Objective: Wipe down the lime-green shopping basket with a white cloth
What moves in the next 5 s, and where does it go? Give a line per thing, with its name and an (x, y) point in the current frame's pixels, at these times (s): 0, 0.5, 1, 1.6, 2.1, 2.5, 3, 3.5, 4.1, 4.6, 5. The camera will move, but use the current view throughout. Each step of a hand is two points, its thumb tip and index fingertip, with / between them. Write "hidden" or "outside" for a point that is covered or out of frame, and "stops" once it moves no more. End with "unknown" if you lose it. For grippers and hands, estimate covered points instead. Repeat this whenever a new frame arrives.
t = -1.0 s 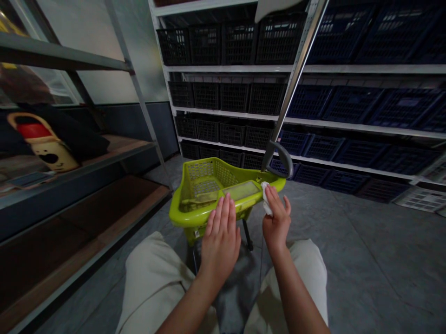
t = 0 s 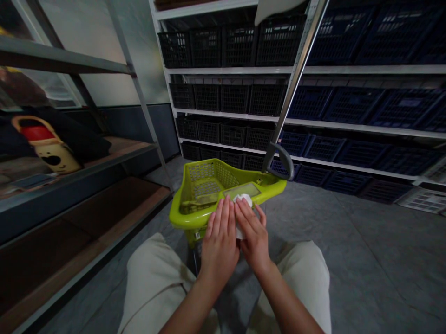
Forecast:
lime-green shopping basket cart: (220, 188) (221, 188) (221, 189) (221, 189) (222, 189) (223, 187) (217, 183) (213, 172) (221, 162) (224, 159) (223, 165)
white cloth: (242, 204) (257, 203) (271, 199) (270, 200) (256, 205) (246, 200) (241, 196) (251, 183) (251, 177) (252, 178) (253, 180)
left hand: (235, 230)/(233, 203) (238, 227)/(235, 201) (240, 227)/(235, 200) (240, 227)/(235, 201) (240, 227)/(235, 201) (239, 223)/(240, 198) (232, 218)/(229, 191) (224, 208)/(220, 184) (221, 193)/(220, 172) (218, 188)/(220, 170) (222, 195)/(221, 173)
right hand: (243, 228)/(235, 205) (261, 221)/(254, 196) (273, 213)/(269, 189) (272, 213)/(268, 188) (263, 215)/(257, 194) (250, 222)/(242, 199) (247, 216)/(238, 191) (256, 193)/(246, 174) (255, 185)/(247, 169) (252, 186)/(247, 169) (251, 195)/(248, 170)

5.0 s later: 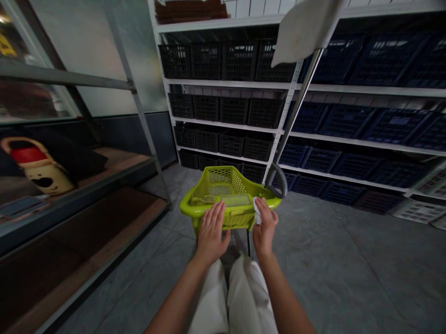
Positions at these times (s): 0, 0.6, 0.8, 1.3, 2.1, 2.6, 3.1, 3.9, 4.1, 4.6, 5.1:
white cloth: (256, 211) (234, 213) (240, 214) (248, 211) (234, 209) (235, 209) (235, 210) (255, 211) (235, 210) stops
right hand: (255, 226)/(252, 200) (243, 232)/(234, 206) (249, 231)/(237, 206) (253, 230)/(245, 203) (239, 233)/(228, 207) (240, 234)/(228, 207) (240, 235)/(228, 207) (254, 230)/(251, 202) (239, 236)/(229, 207) stops

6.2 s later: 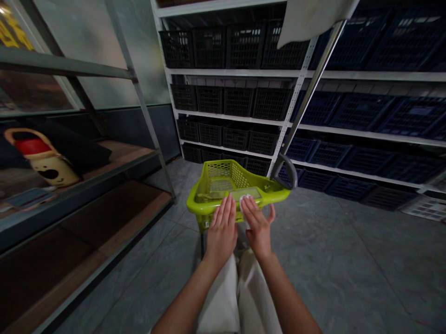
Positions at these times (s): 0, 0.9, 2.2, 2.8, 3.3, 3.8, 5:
white cloth: (244, 205) (270, 205) (260, 205) (276, 207) (277, 212) (270, 205) (264, 206)
left hand: (232, 223)/(235, 200) (230, 223)/(232, 201) (250, 229)/(257, 205) (257, 228)/(257, 205) stops
right hand: (254, 227)/(243, 200) (275, 221)/(266, 197) (268, 236)/(261, 205) (276, 234)/(269, 204) (278, 232)/(273, 204) (273, 231)/(266, 205) (269, 230)/(261, 207)

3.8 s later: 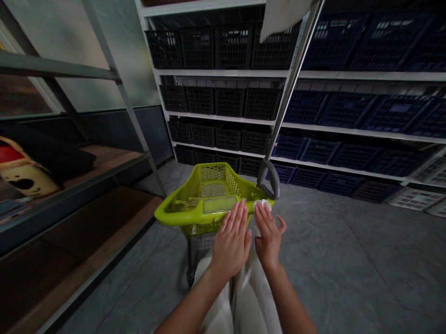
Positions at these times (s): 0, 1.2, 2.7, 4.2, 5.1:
white cloth: (261, 206) (255, 207) (259, 207) (266, 213) (255, 208)
right hand: (264, 231)/(256, 206) (261, 231)/(251, 208) (262, 230)/(256, 206) (270, 234)/(264, 209) (253, 231)/(249, 212)

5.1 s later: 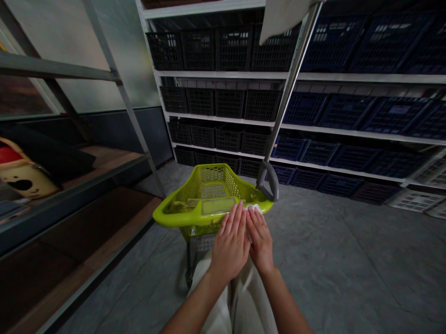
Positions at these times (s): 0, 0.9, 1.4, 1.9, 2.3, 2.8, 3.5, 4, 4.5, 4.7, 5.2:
white cloth: (254, 211) (265, 214) (265, 215) (266, 213) (258, 207) (254, 209) (268, 215) (263, 214) (256, 211) (267, 216) (268, 214)
right hand: (252, 233)/(248, 214) (264, 233)/(263, 209) (266, 234)/(265, 209) (268, 235)/(266, 208) (261, 233)/(255, 211) (256, 232)/(251, 213) (269, 233)/(267, 209) (263, 233)/(262, 212) (259, 234)/(255, 215) (266, 234)/(267, 210) (267, 234)/(267, 208)

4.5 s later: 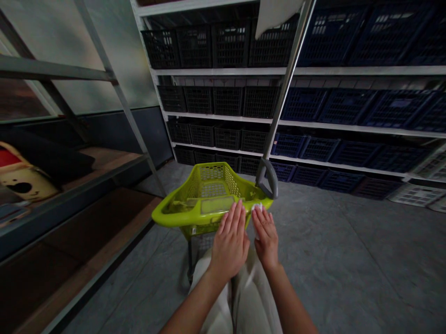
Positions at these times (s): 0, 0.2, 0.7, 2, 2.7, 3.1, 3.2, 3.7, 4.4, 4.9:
lime-green shopping basket cart: (213, 197) (213, 197) (213, 197) (213, 198) (214, 198) (214, 198) (213, 198) (212, 197) (210, 195) (235, 208)
white cloth: (256, 209) (267, 213) (267, 212) (251, 208) (262, 209) (268, 216) (271, 214) (275, 200) (226, 224) (207, 231)
left hand: (246, 232)/(246, 207) (245, 231)/(245, 206) (245, 232)/(246, 207) (245, 232)/(245, 207) (244, 232)/(245, 206) (244, 232)/(245, 207) (244, 232)/(245, 207) (242, 226)/(241, 203) (196, 212)/(190, 192) (181, 194)/(180, 184)
right hand: (259, 232)/(254, 212) (266, 231)/(267, 208) (267, 232)/(266, 206) (254, 231)/(248, 211) (262, 230)/(258, 206) (269, 234)/(267, 207) (270, 226)/(273, 202) (271, 202)/(261, 195) (230, 231)/(214, 213) (219, 250)/(201, 221)

